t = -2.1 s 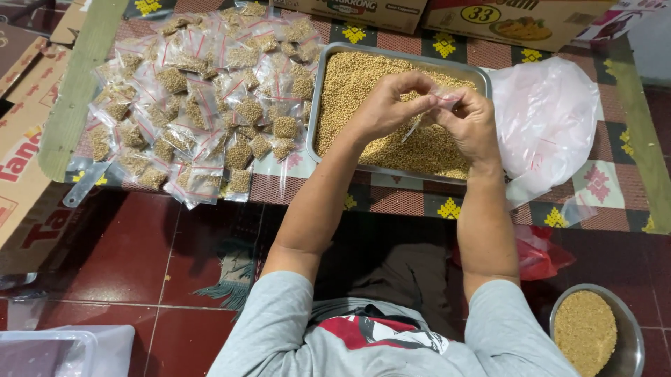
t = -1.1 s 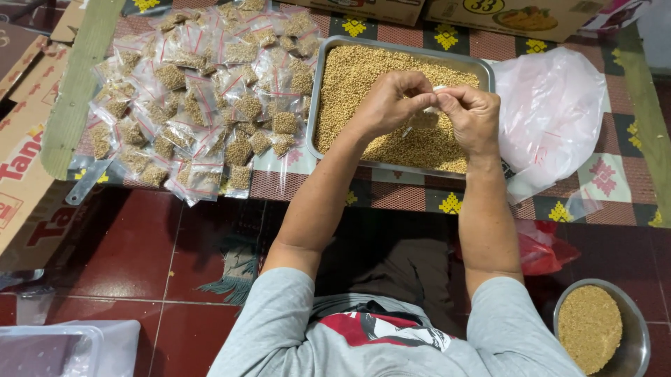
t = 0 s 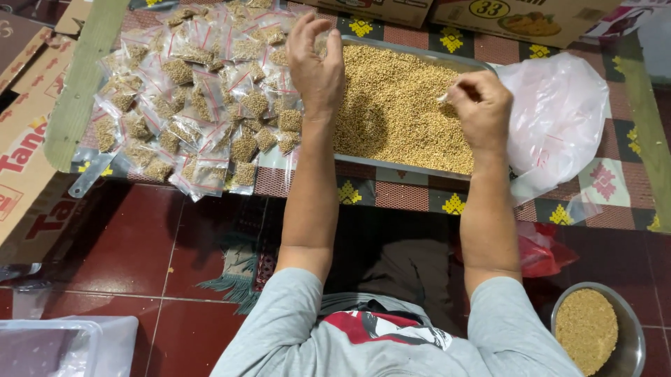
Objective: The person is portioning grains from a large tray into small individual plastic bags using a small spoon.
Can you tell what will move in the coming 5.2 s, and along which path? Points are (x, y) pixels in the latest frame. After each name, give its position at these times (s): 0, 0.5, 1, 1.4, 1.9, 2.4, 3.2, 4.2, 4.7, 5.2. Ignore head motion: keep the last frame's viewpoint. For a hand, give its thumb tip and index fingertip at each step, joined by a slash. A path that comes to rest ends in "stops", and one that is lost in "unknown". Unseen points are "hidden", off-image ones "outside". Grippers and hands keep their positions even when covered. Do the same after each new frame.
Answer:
small white plastic spoon: (446, 98) (387, 73) (416, 71) (382, 48) (424, 73) (401, 90) (498, 101) (494, 98) stops
small clear zip bag: hidden hidden hidden hidden hidden hidden hidden hidden (619, 83) (524, 57)
large translucent pinkish plastic bag: (553, 117) (553, 117) (553, 117) (553, 117) (553, 117) (553, 117) (553, 117) (548, 113) (564, 114) (583, 108)
left hand: (334, 36)/(333, 32) (341, 34)/(343, 35) (341, 35)/(345, 34) (342, 35)/(345, 36) (344, 36)/(348, 36) (346, 35)/(350, 36) (354, 40)/(356, 38) (358, 40)/(360, 42) (365, 42)/(367, 42) (403, 56)/(406, 53)
right hand: (454, 85)/(455, 85) (395, 66)/(395, 53) (427, 59)/(428, 60) (387, 42)/(388, 46) (433, 62)/(434, 64) (403, 86)/(402, 84) (469, 105)/(478, 94) (561, 104)/(560, 98) (650, 67)/(645, 62) (562, 41)/(562, 51)

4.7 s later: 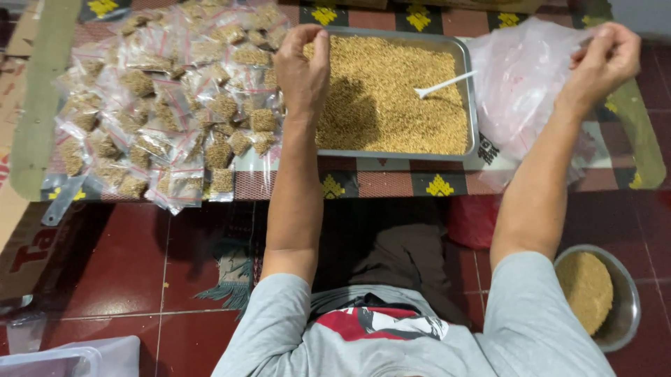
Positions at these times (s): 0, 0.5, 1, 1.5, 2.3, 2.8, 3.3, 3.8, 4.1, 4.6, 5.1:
small clear zip bag: (580, 50) (479, 34) (383, 51) (394, 81) (392, 91) (384, 85) (391, 93) (395, 81) (393, 84) (392, 77) (393, 83)
left hand: (322, 36)/(324, 36) (360, 46)/(363, 43) (372, 52)/(376, 60) (387, 73)/(382, 85) (392, 80)/(386, 87) (383, 66)/(376, 78) (389, 73)/(382, 85) (386, 70)/(387, 75) (383, 69)/(383, 80) (390, 74)/(384, 81) (390, 76)/(386, 89)
right hand: (607, 31)/(602, 26) (514, 15)/(515, 24) (408, 47)/(407, 49) (400, 71)/(402, 68) (400, 78)/(406, 73) (400, 88)/(392, 84) (401, 84)/(397, 85) (414, 69)/(410, 64) (408, 79)/(401, 71) (401, 83)/(401, 83) (405, 90)/(399, 84)

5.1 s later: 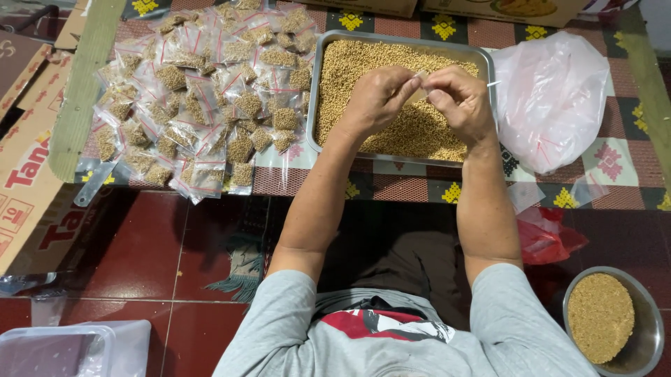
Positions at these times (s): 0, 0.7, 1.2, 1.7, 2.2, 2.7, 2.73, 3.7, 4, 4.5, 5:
small white plastic spoon: (442, 100) (442, 100) (464, 100) (475, 75) (459, 76) (459, 70) (455, 71) (415, 110) stops
small clear zip bag: (419, 88) (413, 86) (404, 79) (402, 79) (403, 85) (407, 85) (407, 86) (423, 88) (423, 95) stops
left hand: (417, 81)/(411, 94) (423, 92)/(418, 76) (417, 81)/(409, 62) (412, 83)/(407, 63) (408, 92)/(405, 73) (408, 89)/(400, 77) (408, 93)/(400, 82) (425, 95)/(435, 76) (425, 89)/(426, 85) (424, 90)/(426, 93) (420, 88)/(422, 89)
right hand: (431, 95)/(425, 89) (441, 77)/(434, 80) (488, 79)/(488, 91) (495, 62)/(486, 68) (474, 63)/(467, 67) (476, 58)/(468, 62) (472, 59)/(464, 63) (424, 101)/(423, 99) (422, 98)/(428, 91) (430, 88)/(432, 91) (432, 84)/(432, 86)

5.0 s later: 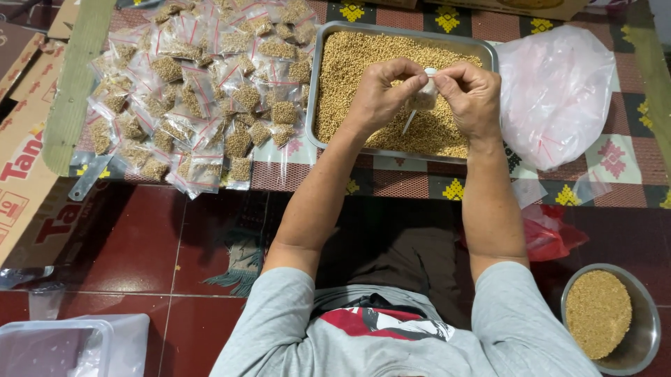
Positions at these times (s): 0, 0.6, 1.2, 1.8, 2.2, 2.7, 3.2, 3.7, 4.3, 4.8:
small clear zip bag: (424, 92) (293, 31) (272, 63) (252, 94) stops
small clear zip bag: (528, 191) (526, 189) (524, 188) (459, 62) (431, 55) (436, 44) (434, 54) (436, 60) (434, 74) (431, 77)
left hand: (423, 81)/(424, 82) (284, 34)/(287, 27) (236, 42)/(214, 30) (430, 58)/(432, 43) (420, 66)/(419, 72) (406, 58)/(405, 65) (419, 55)/(415, 65) (416, 60)/(413, 76) (421, 70)/(411, 89) (416, 74)/(418, 76)
right hand: (435, 78)/(435, 79) (544, 49)/(538, 49) (518, 185)/(523, 179) (462, 41)/(452, 50) (432, 42)/(422, 42) (441, 51)/(439, 55) (426, 70)/(423, 63) (438, 71)/(432, 64) (428, 88)/(431, 92) (433, 85)/(437, 93)

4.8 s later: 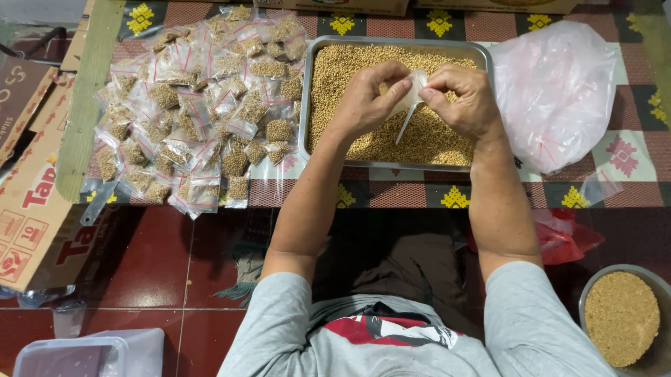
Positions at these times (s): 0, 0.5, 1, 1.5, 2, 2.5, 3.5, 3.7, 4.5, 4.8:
small white plastic spoon: (409, 115) (409, 115) (409, 115) (409, 115) (420, 88) (456, 73) (450, 75) (454, 70) (426, 77) (450, 73)
small clear zip bag: (411, 90) (410, 92) (407, 88) (388, 70) (389, 73) (391, 73) (394, 86) (395, 87) (401, 90) (396, 77)
left hand: (406, 83)/(409, 85) (405, 83)/(407, 87) (424, 107)/(416, 67) (404, 75)/(392, 49) (405, 79)/(396, 52) (405, 78)/(395, 52) (403, 96)/(399, 70) (404, 98)/(399, 72) (402, 94)/(400, 79) (405, 85)/(401, 60)
right hand: (425, 93)/(429, 101) (423, 93)/(428, 101) (422, 90)/(424, 99) (432, 109)/(420, 107) (425, 97)/(422, 95) (476, 54)/(473, 55) (472, 56)/(470, 59) (478, 52)/(475, 54) (447, 62)/(444, 64) (461, 63)/(458, 65)

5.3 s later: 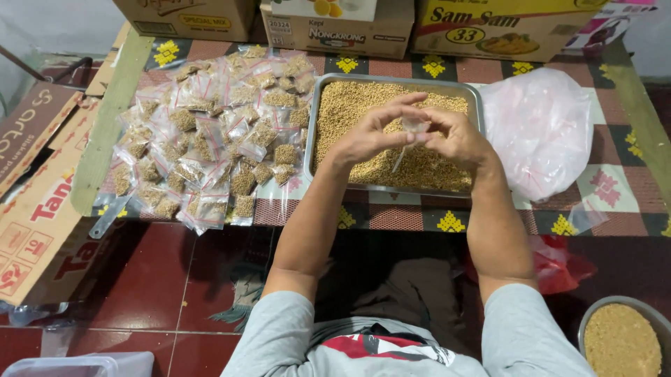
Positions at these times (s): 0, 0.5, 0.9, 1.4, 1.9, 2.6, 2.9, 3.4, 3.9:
small clear zip bag: (414, 127) (422, 116) (423, 110) (419, 118) (418, 122) (417, 129) (419, 128) (418, 119) (335, 87)
left hand: (416, 137)/(428, 115) (381, 109)/(375, 125) (370, 278)/(380, 293) (317, 321)/(319, 325) (421, 121)/(424, 118) (422, 119)/(426, 119) (418, 114)/(422, 116) (409, 111)/(415, 109) (326, 82)/(329, 83)
right hand: (421, 140)/(409, 124) (424, 125)/(429, 120) (425, 114)/(431, 115) (420, 125)/(423, 121) (423, 119)/(426, 112) (424, 118)/(426, 117) (427, 109)/(429, 109) (433, 108)/(432, 109) (505, 81)/(496, 94)

